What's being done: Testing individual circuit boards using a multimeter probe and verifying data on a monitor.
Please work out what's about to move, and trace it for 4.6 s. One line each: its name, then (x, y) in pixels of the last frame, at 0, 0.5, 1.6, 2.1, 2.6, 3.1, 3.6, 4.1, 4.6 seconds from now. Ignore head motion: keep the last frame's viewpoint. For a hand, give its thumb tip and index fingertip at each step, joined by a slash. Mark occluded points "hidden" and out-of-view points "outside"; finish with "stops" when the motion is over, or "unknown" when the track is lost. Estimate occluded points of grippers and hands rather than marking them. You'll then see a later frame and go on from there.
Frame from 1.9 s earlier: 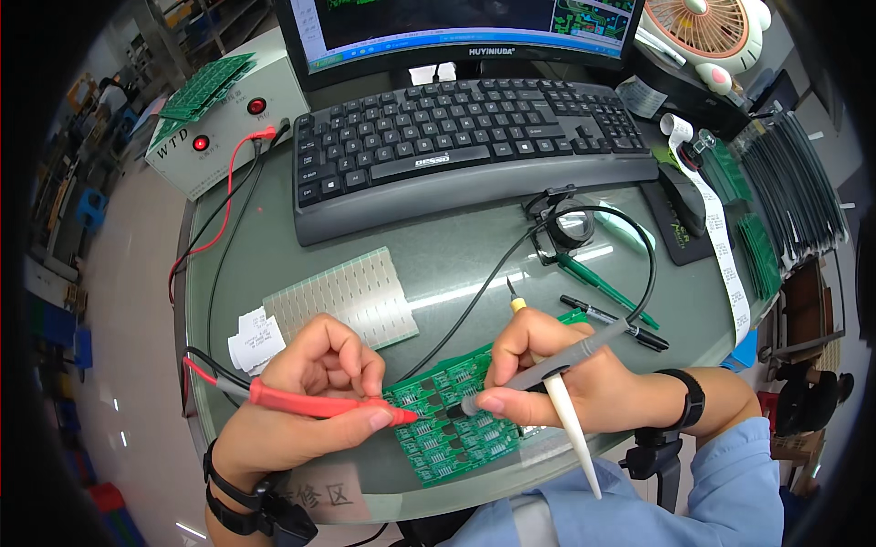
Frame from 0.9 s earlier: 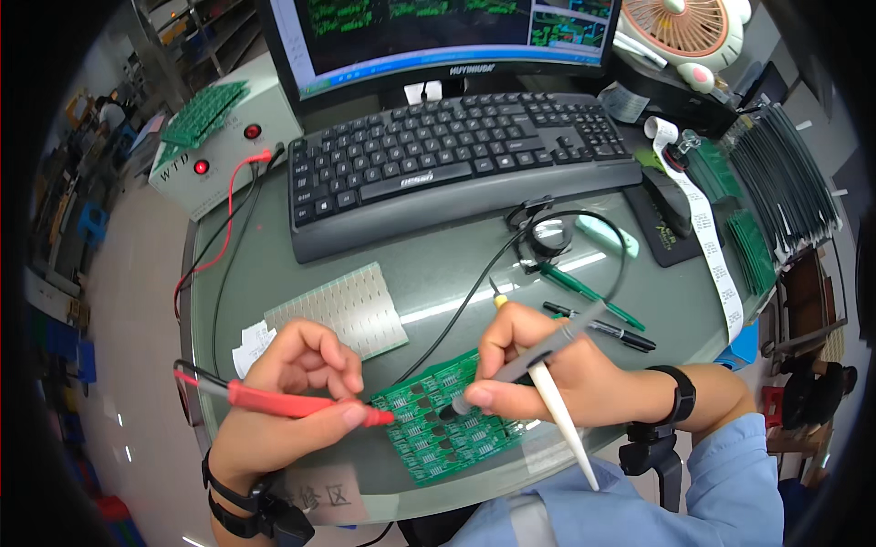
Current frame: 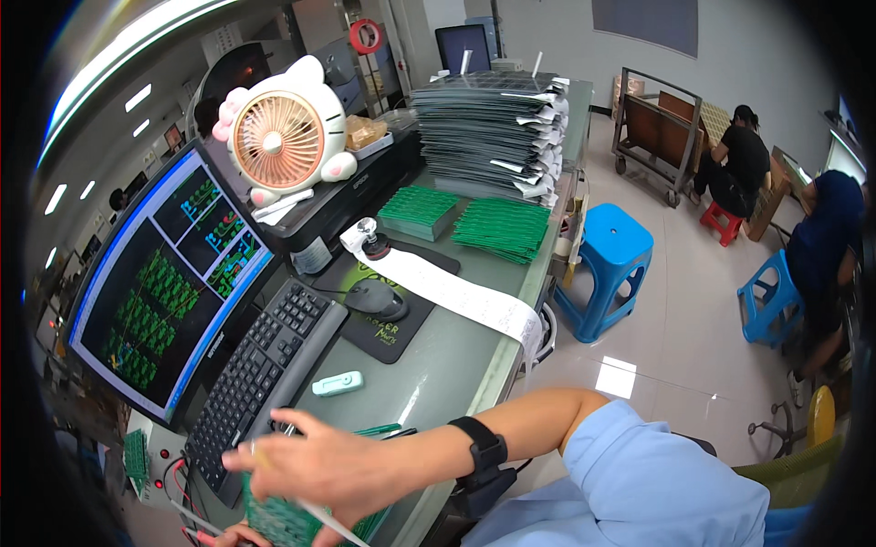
red multimeter probe: (208, 540) (212, 528) hidden hidden outside outside outside hidden hidden
gray multimeter probe: (199, 521) (211, 512) hidden hidden hidden outside (276, 541) outside hidden
white craft knife with yellow tip: (322, 516) (347, 439) (538, 267) (501, 277) (521, 257) (452, 321) (267, 496) (267, 514) outside
green circuit board panel: (283, 517) (335, 503) stops
beige circuit board stack with paper slips: (265, 521) (265, 521) (265, 521) (265, 521) (265, 521) (265, 521) (265, 521) (264, 532) outside
left hand: (229, 531)/(257, 542) (250, 523)/(272, 542) (499, 360)/(473, 326) (502, 361)/(479, 322) (503, 362)/(477, 323) outside outside unknown
right hand: (324, 537)/(272, 490) (328, 497)/(298, 420) (500, 283)/(485, 289) (476, 300)/(478, 294) (483, 276)/(486, 268) (404, 335)/(393, 343) (260, 518)/(251, 509) (277, 538)/(251, 514) outside

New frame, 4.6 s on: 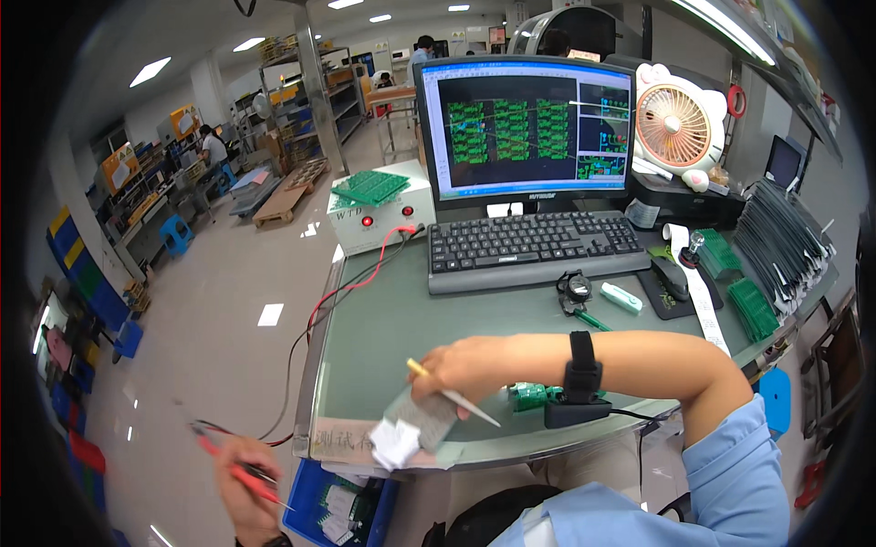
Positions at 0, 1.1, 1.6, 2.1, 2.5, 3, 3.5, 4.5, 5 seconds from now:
red multimeter probe: (246, 477) (371, 478) (230, 292) (443, 270) (538, 304) (558, 339) (551, 346) (551, 355) hidden
gray multimeter probe: (239, 462) (353, 463) (220, 261) (422, 252) (514, 292) (525, 328) (518, 337) (520, 344) hidden
white craft knife with yellow tip: (453, 394) (472, 390) (572, 350) (559, 381) (679, 265) (668, 278) stops
beige circuit board stack with paper slips: (420, 414) (410, 374) (547, 381) (546, 379) (570, 373) stops
left hand: (229, 444)/(244, 450) (349, 455)/(376, 438) (225, 252)/(241, 247) (420, 229)/(445, 242) (551, 296)/(548, 293) (573, 342)/(561, 334) (565, 355)/(556, 340) (569, 357)/(559, 348) unknown
right hand: (468, 414)/(425, 399) (443, 388)/(455, 373) (568, 359)/(564, 347) (549, 409)/(551, 356) (670, 247)/(674, 244) (655, 278)/(664, 258) (658, 277)/(668, 256) (655, 282)/(661, 264) (656, 283)/(661, 265)

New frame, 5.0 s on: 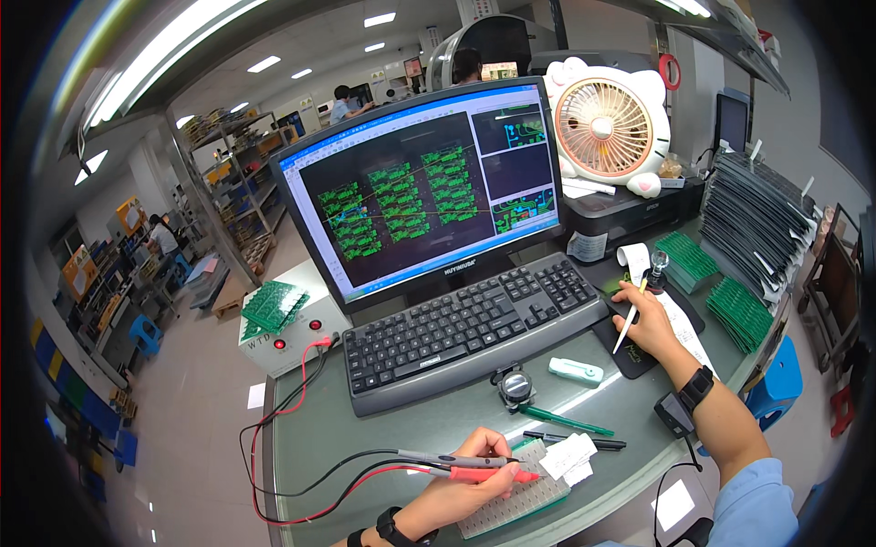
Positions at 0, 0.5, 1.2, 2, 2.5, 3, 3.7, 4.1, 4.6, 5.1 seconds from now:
white craft knife with yellow tip: (630, 316) (629, 315) (629, 315) (627, 318) (629, 315) (630, 314) (588, 292) (574, 274) (590, 290) (641, 322)
right hand: (618, 323)/(619, 301) (617, 322)/(618, 301) (617, 319)/(618, 292) (613, 322)/(616, 297) (619, 322)/(622, 300) (623, 323)/(624, 303) (574, 282)/(575, 282) (565, 264)/(566, 266) (574, 282)/(577, 280) (626, 327)/(626, 301)

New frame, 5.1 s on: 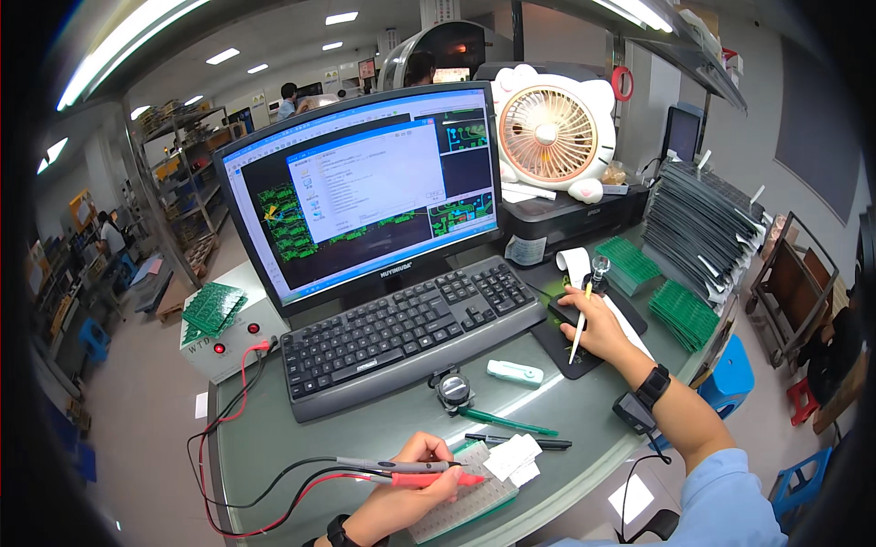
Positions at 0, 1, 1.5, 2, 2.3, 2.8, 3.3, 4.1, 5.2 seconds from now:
gray multimeter probe: (402, 466) (400, 467) (399, 467) (397, 468) (398, 464) (396, 461) (392, 463) (388, 478) (390, 474)
white craft knife with yellow tip: (580, 324) (580, 323) (579, 324) (580, 322) (579, 323) (585, 318) (526, 337) (527, 287) (507, 295)
right hand: (565, 329)/(565, 304) (565, 330)/(564, 302) (565, 329)/(564, 303) (565, 328)/(565, 303) (565, 329)/(564, 305) (561, 316)/(567, 285) (484, 318)/(473, 317) (507, 271)/(504, 274) (490, 287)/(494, 285)

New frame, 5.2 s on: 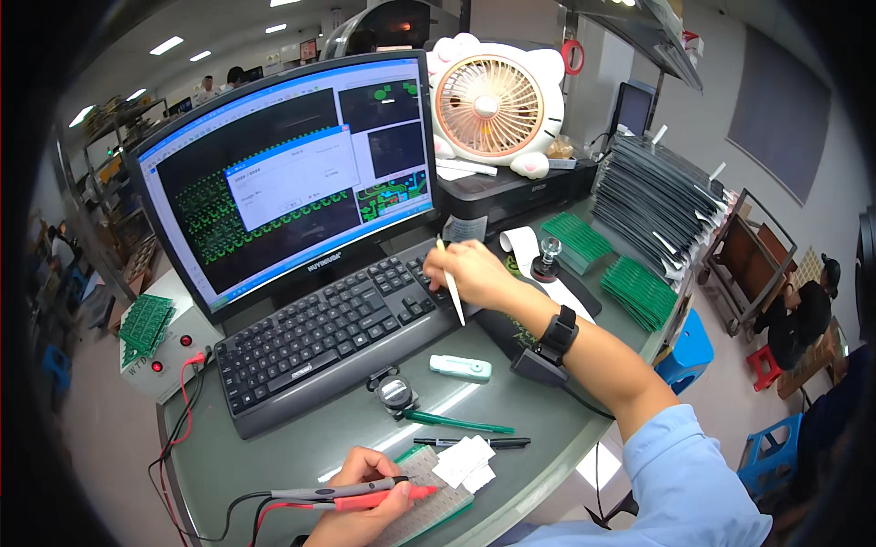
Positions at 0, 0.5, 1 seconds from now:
red multimeter probe: (385, 498) (390, 494) (295, 447)
gray multimeter probe: (344, 491) (351, 485) (265, 434)
white craft knife with yellow tip: (450, 282) (467, 258) (469, 419)
left hand: (406, 487)/(385, 472) (410, 481)/(391, 468) (284, 418)/(303, 424)
right hand: (431, 274)/(436, 272) (459, 245)/(466, 245) (433, 434)/(422, 420)

